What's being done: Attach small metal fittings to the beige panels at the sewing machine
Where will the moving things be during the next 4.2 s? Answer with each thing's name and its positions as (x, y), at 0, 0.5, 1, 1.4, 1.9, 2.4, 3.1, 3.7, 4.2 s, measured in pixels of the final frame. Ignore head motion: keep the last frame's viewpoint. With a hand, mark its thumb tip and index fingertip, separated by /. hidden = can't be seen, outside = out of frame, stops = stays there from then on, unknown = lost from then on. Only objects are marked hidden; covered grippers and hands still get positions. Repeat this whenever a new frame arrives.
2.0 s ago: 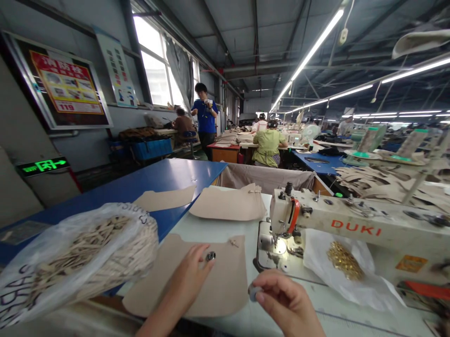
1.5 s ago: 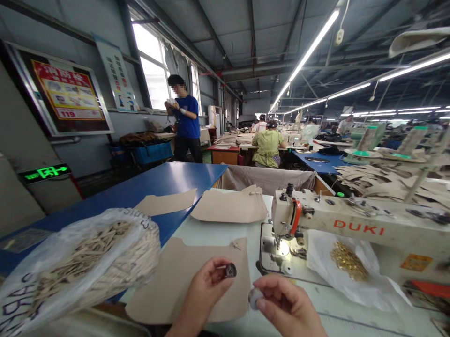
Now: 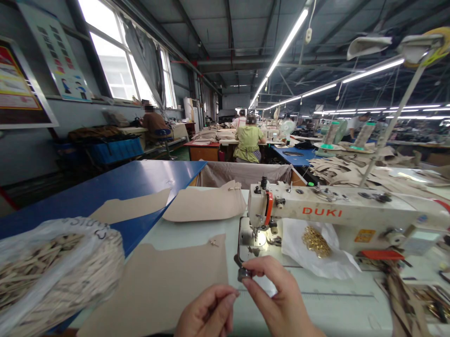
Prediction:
silver thread bobbin: (244, 274) (248, 283) (229, 275) (218, 228) stops
dark metal bobbin case: (243, 274) (247, 283) (226, 273) (219, 226) (219, 226) (219, 226) (216, 231) (213, 236) (225, 235)
right hand: (247, 283)/(243, 273) (248, 288)/(241, 277) (248, 277)/(244, 284) (240, 261)/(240, 258) (224, 234)/(224, 220) (227, 231)/(231, 218) (223, 229)/(225, 220) (231, 238)/(227, 237) (234, 238)/(233, 231)

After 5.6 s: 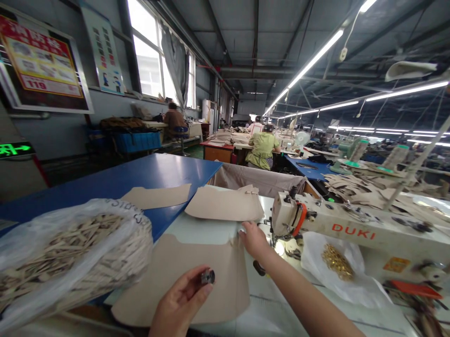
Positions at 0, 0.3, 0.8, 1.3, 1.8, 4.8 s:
silver thread bobbin: (242, 230) (240, 230) (266, 273) (298, 288) (304, 303) (323, 294)
dark metal bobbin case: (207, 277) (205, 282) (219, 265) (289, 284) (303, 304) hidden
left hand: (212, 282)/(205, 269) (208, 291)/(201, 274) (224, 275)/(217, 261) (293, 301)/(290, 276) (307, 293)/(309, 300) (294, 288)/(291, 299)
right hand: (243, 232)/(241, 229) (241, 232)/(238, 234) (270, 283)/(265, 268) (303, 304)/(306, 278) (314, 329)/(305, 294) (328, 284)/(322, 287)

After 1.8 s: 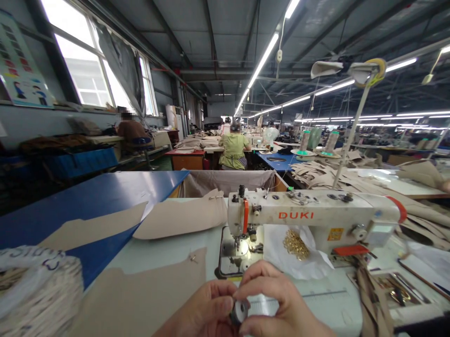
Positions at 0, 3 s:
silver thread bobbin: (241, 310) (276, 288)
left hand: (234, 302)/(245, 305) (248, 291)/(247, 303)
right hand: outside/(234, 303) (275, 277)/(274, 281)

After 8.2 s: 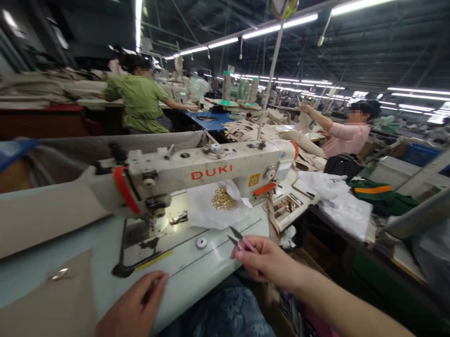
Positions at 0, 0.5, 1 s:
pink thread snips: (243, 242) (196, 294) (184, 297)
right hand: (236, 250)/(236, 257) (198, 275)/(181, 312) (186, 278)/(169, 310)

